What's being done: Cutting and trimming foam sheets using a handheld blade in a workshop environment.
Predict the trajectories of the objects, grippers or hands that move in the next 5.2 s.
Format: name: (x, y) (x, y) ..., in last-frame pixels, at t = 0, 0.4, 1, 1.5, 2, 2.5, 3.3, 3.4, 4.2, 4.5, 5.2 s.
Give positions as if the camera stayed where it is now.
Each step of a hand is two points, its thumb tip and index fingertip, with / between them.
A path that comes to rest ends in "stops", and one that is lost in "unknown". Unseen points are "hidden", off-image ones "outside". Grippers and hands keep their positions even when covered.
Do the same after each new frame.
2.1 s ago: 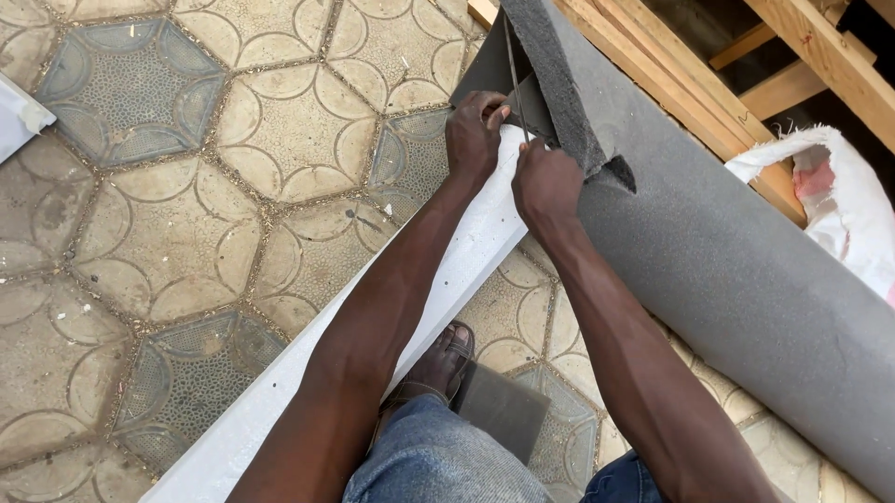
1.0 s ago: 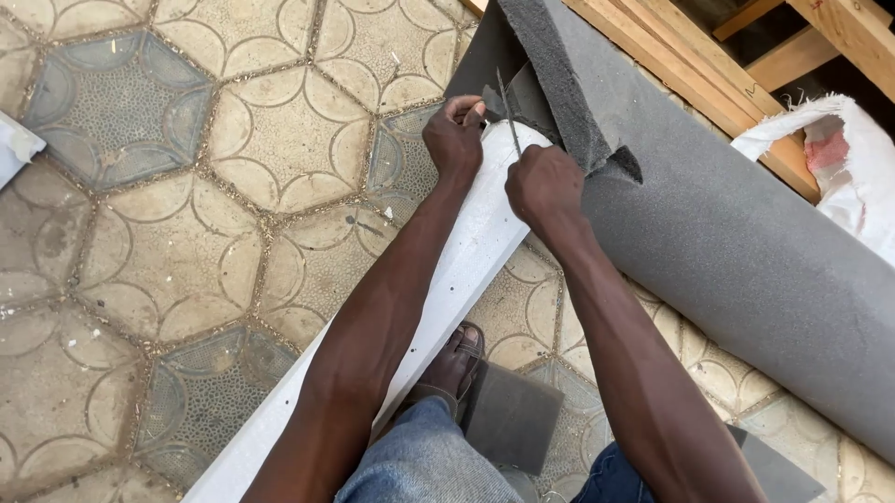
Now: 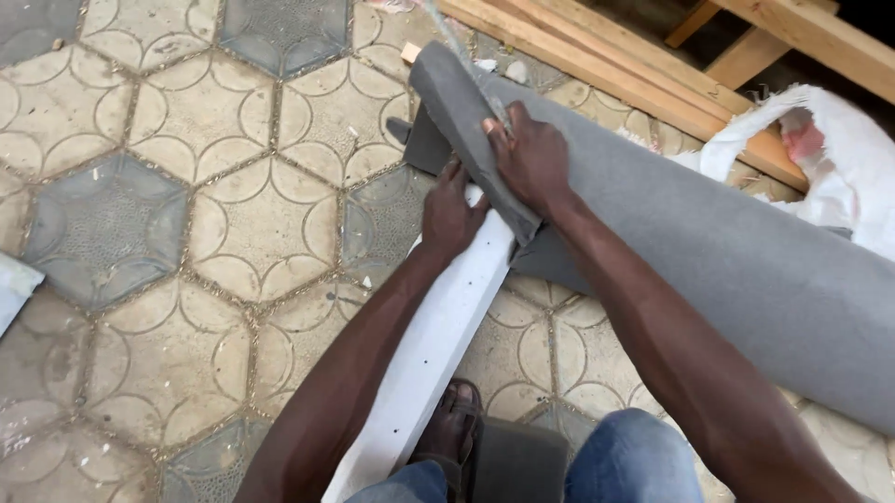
long thin metal blade: (461, 59) (482, 62) (482, 81) (510, 80) (579, 137) (574, 124) (612, 151) (659, 191) (832, 191) (848, 144) (850, 144)
large grey foam sheet: (671, 238) (684, 241) (689, 252) (697, 251) (732, 278) (738, 263) (808, 315) (804, 312) (888, 350) (852, 319) (862, 306)
left hand: (491, 189)/(477, 163) (442, 59)/(457, 34) (475, 92)/(443, 77) (519, 91)/(521, 79) (576, 202)/(586, 154) (573, 204)/(583, 155) (581, 208)/(589, 160) (585, 209)/(590, 160) (587, 189)/(577, 150) (635, 167)/(610, 133) (639, 168)/(624, 125)
right hand: (489, 122)/(508, 119) (491, 129)/(514, 134) (491, 138)/(512, 135) (511, 127)/(519, 137) (586, 244)/(621, 227) (568, 219)/(612, 219) (596, 227)/(633, 234) (640, 248)/(645, 272) (808, 273)/(776, 288) (813, 235)/(795, 253) (809, 236)/(793, 255)

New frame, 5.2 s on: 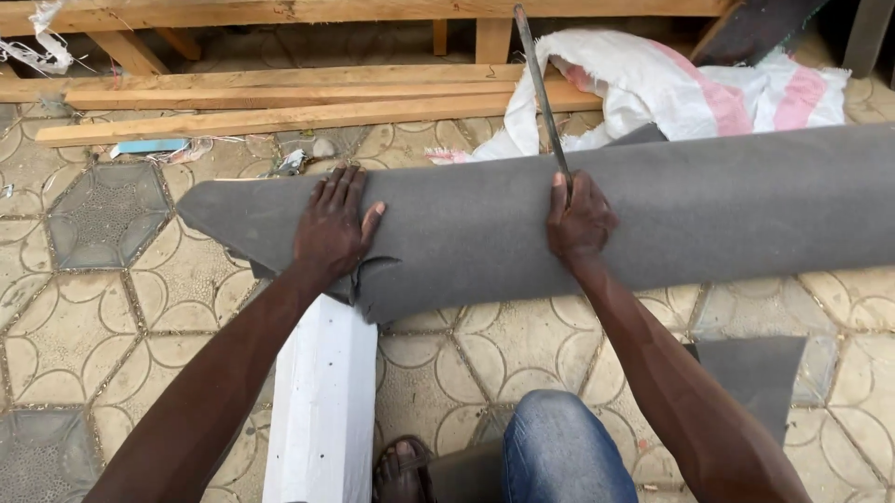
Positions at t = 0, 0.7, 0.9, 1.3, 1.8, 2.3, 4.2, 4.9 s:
long thin metal blade: (541, 92) (540, 97) (527, 98) (535, 115) (549, 114) (537, 114) outside outside
large grey foam sheet: (622, 214) (660, 223) (646, 211) (618, 222) (558, 233) (625, 222) outside outside
left hand: (384, 207)/(361, 175) (419, 178)/(397, 146) (477, 175)/(445, 135) (483, 166)/(451, 133) (336, 155)/(284, 138) (344, 150)/(299, 131) outside outside
right hand: (560, 177)/(570, 192) (560, 176)/(568, 192) (555, 171)/(565, 189) (552, 176)/(572, 194) (560, 174)/(576, 192) (557, 176)/(572, 184) outside outside

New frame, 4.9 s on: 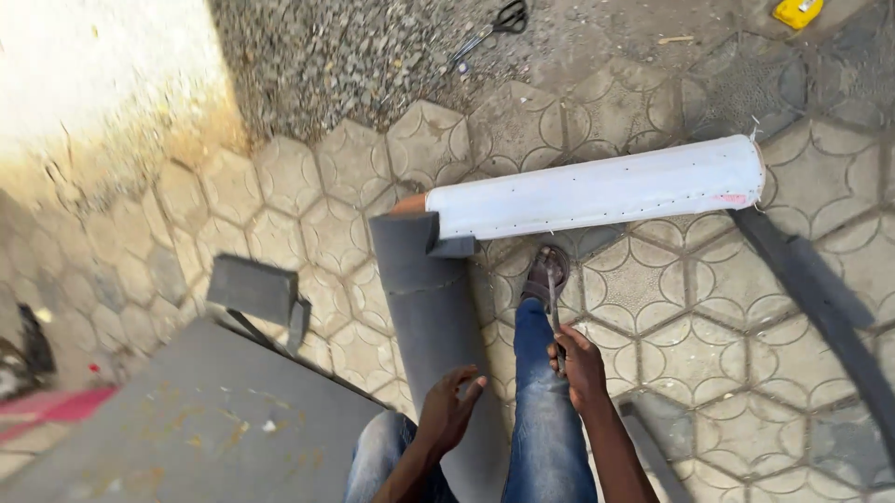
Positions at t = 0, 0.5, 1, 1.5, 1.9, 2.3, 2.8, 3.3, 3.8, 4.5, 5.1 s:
long thin metal blade: (554, 300) (559, 274) (498, 251) (477, 258) (475, 251) (475, 241) (470, 245) (466, 244) (458, 246) (448, 236) (439, 236)
hand-sized grey foam offcut: (454, 247) (454, 247) (454, 247) (454, 247) (456, 235) (464, 234) stops
left hand: (481, 382)/(477, 373) (494, 315)/(477, 313) (408, 206)/(403, 204) (442, 223)/(448, 210) (476, 234)/(478, 224) (481, 226)/(476, 229) (473, 222)/(471, 225) (480, 223)/(473, 225) (467, 247)/(473, 224) (469, 231)/(465, 223) (474, 227)/(471, 222)
right hand: (558, 337)/(559, 325) (552, 291)/(556, 286) (490, 276)/(491, 266) (459, 270)/(469, 266) (453, 266)/(461, 257) (463, 253)/(466, 247) (462, 254)/(468, 249) (457, 249)/(463, 244) (447, 249)/(456, 244) (439, 241)/(450, 237) (412, 244)/(425, 240)

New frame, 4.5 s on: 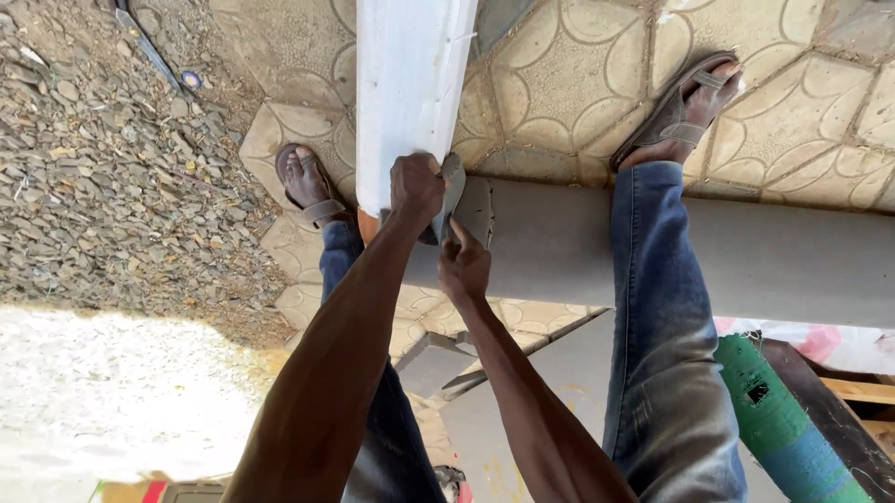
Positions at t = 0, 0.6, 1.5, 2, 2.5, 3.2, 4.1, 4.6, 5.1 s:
long thin metal blade: (446, 224) (437, 253) (573, 232) (505, 184) (497, 185) (476, 201) (464, 198) (482, 229) (493, 180)
left hand: (451, 178)/(439, 180) (447, 176)/(438, 178) (471, 202)/(480, 152) (462, 152)/(460, 151) (477, 149)/(475, 149) (480, 154)/(478, 147) (480, 156)/(477, 153) (476, 141)/(472, 136) (472, 139)/(468, 144)
right hand: (447, 242)/(448, 219) (434, 304)/(436, 275) (606, 274)/(582, 249) (523, 207)/(513, 195) (511, 196)/(506, 185) (487, 216)/(483, 205) (461, 210)/(461, 200) (501, 268)/(497, 249) (515, 205)/(506, 194)

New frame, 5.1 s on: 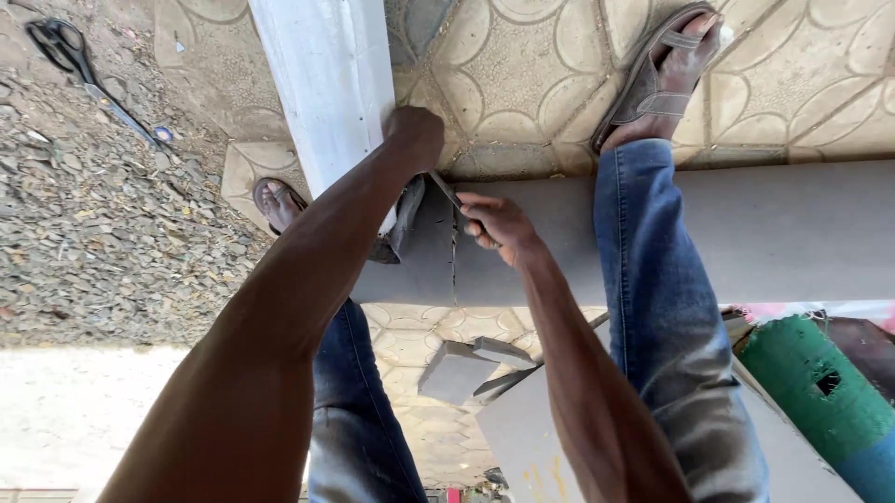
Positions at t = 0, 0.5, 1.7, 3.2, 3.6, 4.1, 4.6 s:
long thin metal blade: (445, 189) (441, 185) (472, 188) outside outside hidden hidden
hand-sized grey foam offcut: (418, 179) (419, 176) (482, 13) outside hidden hidden hidden
left hand: (426, 147)/(422, 153) (430, 146)/(417, 138) (483, 22)/outside outside outside unknown
right hand: (470, 212)/(463, 201) (459, 198)/(453, 187) (482, 224)/(485, 204) outside outside outside unknown

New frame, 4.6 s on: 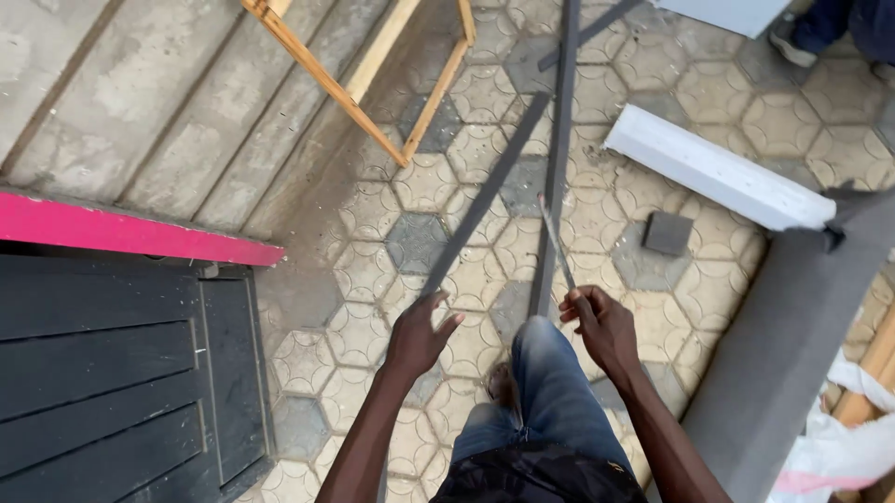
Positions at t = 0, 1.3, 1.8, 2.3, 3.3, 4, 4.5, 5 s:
long thin metal blade: (557, 243) outside outside outside outside outside outside outside
left hand: (461, 315)/(447, 296) outside outside outside outside outside outside outside
right hand: (572, 289)/(563, 305) outside outside outside outside outside outside outside

